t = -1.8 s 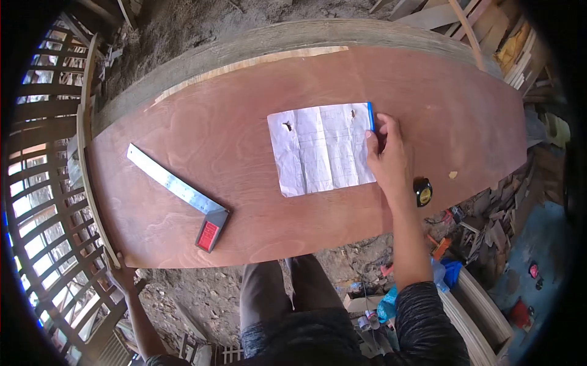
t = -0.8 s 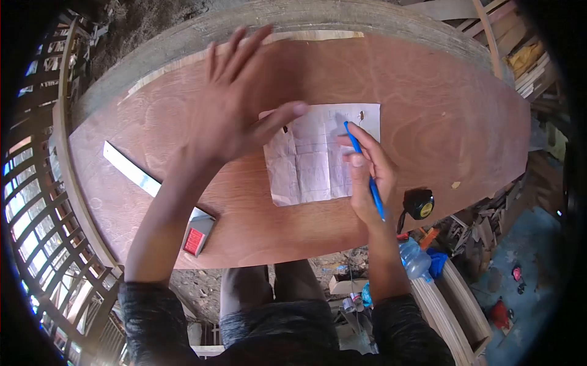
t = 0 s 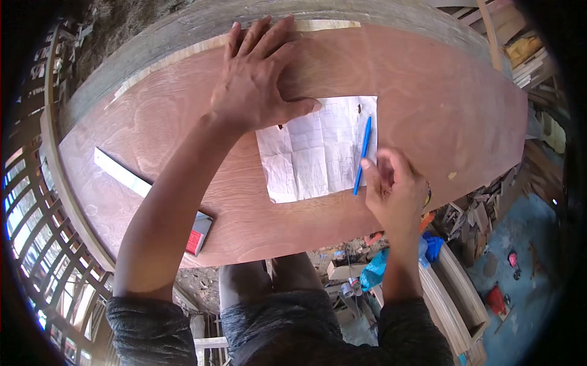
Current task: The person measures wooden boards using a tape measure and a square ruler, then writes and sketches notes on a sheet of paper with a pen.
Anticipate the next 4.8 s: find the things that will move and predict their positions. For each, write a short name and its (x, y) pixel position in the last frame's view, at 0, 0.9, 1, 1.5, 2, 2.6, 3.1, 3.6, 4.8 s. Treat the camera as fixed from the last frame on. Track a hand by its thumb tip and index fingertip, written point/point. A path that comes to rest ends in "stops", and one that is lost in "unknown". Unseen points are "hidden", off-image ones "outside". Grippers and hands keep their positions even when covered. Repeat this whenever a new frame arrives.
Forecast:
right hand: (365, 163)/(374, 160) (345, 140)/(350, 130) (334, 133)/(340, 124) (322, 129)/(335, 136) (318, 127)/(335, 134) (317, 127)/(333, 133) (319, 126)/(333, 134) (316, 119)/(332, 129) (321, 121)/(333, 130)

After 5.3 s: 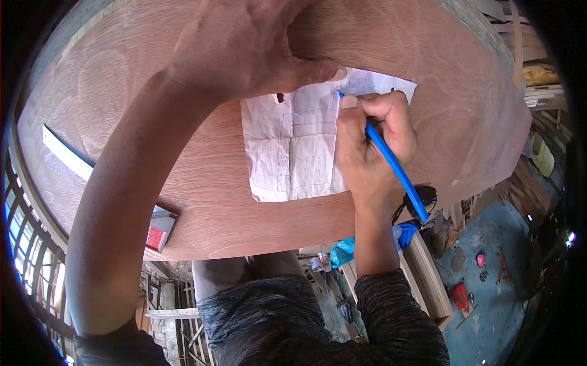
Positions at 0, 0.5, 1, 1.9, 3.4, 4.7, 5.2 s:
blue pen: (386, 153) (417, 153) (406, 154) (406, 154) (418, 193) stops
left hand: (315, 57)/outside (322, 60)/outside (317, 63)/outside (319, 63)/outside (331, 68)/outside (336, 71)/outside (338, 69)/outside
right hand: (344, 99)/(362, 116) (382, 103)/(394, 114) (367, 100)/(382, 116) (369, 100)/(382, 115) (421, 155)/(416, 146) stops

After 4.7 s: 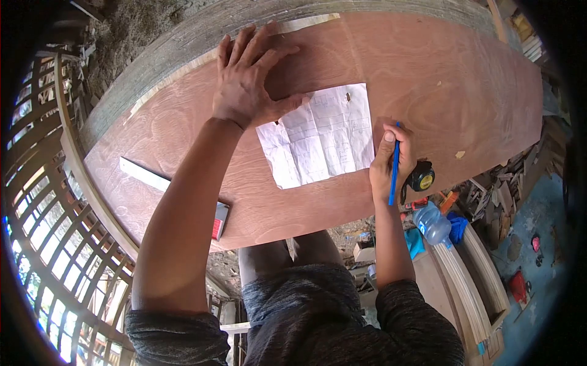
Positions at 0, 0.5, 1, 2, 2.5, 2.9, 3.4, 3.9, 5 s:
blue pen: (395, 163) (395, 163) (395, 163) (394, 164) (395, 163) (395, 163) (360, 146) (358, 139) (363, 143)
left hand: (304, 96)/(297, 49) (304, 95)/(295, 49) (305, 95)/(296, 48) (303, 95)/(295, 48) (301, 96)/(296, 48) (303, 94)/(294, 48) (299, 95)/(290, 47) (296, 96)/(286, 49) (294, 95)/(285, 49)
right hand: (386, 132)/(387, 129) (386, 132)/(386, 128) (386, 131)/(386, 127) (385, 131)/(386, 127) (384, 131)/(385, 127) (383, 132)/(384, 128) (335, 120)/(345, 118) (332, 109)/(344, 118) (336, 113)/(347, 120)

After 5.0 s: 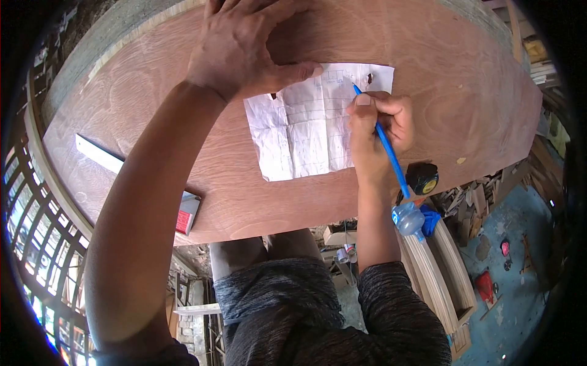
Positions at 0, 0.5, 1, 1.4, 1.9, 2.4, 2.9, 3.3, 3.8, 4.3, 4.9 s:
blue pen: (383, 139) (359, 136) (358, 137) (379, 140) (370, 135) (370, 135) (369, 134) (365, 134) (369, 136) (402, 175) (399, 149)
left hand: (302, 64)/(302, 3) (301, 65)/(302, 5) (299, 64)/(301, 2) (301, 63)/(304, 2) (307, 68)/(309, 4) (301, 65)/(298, 2) (300, 65)/(298, 2) (302, 64)/(299, 2) (306, 65)/(306, 3) (313, 67)/(314, 3) (321, 58)/(315, 1)
right hand: (355, 96)/(368, 107) (324, 96)/(343, 109) (320, 98)/(340, 110) (342, 97)/(358, 108) (339, 93)/(356, 107) (339, 93)/(355, 106) (338, 90)/(350, 103) (331, 92)/(348, 108) (337, 94)/(353, 109) (393, 138)/(408, 143) (404, 144)/(415, 114)

